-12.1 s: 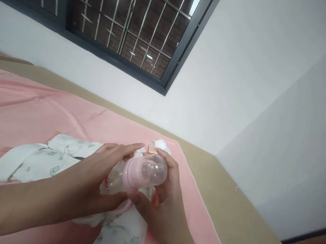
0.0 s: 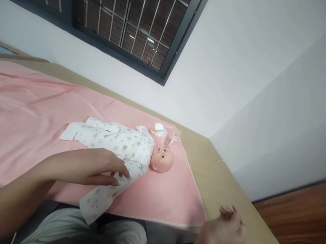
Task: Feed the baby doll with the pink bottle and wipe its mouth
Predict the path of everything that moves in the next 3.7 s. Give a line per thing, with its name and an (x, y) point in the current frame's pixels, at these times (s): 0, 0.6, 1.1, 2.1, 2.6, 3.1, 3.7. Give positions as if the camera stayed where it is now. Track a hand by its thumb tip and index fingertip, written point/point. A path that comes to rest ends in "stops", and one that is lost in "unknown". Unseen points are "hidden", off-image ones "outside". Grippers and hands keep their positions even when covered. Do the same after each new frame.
pink baby bottle: (172, 140) (173, 137) (172, 138) (152, 120) (129, 111) (123, 117) (123, 116)
clear bottle cap: (177, 134) (179, 134) (178, 133) (165, 113) (181, 134) (170, 144) (172, 144)
left hand: (117, 180)/(127, 181) (142, 160)/(148, 164) (152, 138)/(157, 139) (154, 128)/(160, 112) (127, 116)/(130, 107) (121, 121)/(123, 113) (121, 121)/(122, 114)
right hand: (234, 214)/(233, 211) (175, 135)/(181, 131) (175, 137)/(182, 132) (160, 123)/(174, 113) (175, 137)/(183, 132) (169, 146)/(175, 141) (171, 143)/(175, 142)

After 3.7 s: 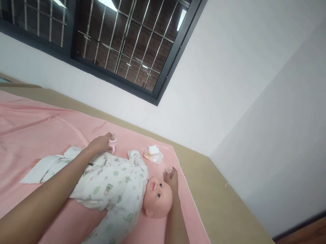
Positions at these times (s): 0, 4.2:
left hand: (109, 148)/(112, 140) (110, 143)/(107, 132)
right hand: (168, 171)/(173, 167) (156, 186)/(156, 182)

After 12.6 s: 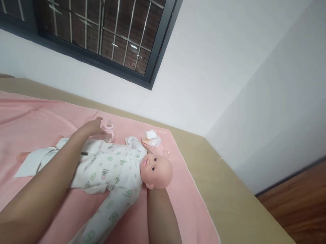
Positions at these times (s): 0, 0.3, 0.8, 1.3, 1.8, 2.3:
baby doll in white pajamas: (108, 167) (109, 168) (111, 171) (114, 174) stops
left hand: (108, 133)/(103, 120) (132, 124)/(130, 123) (171, 156)/(161, 166) (170, 162)/(166, 169) (159, 153)/(157, 151) (148, 146)/(149, 141)

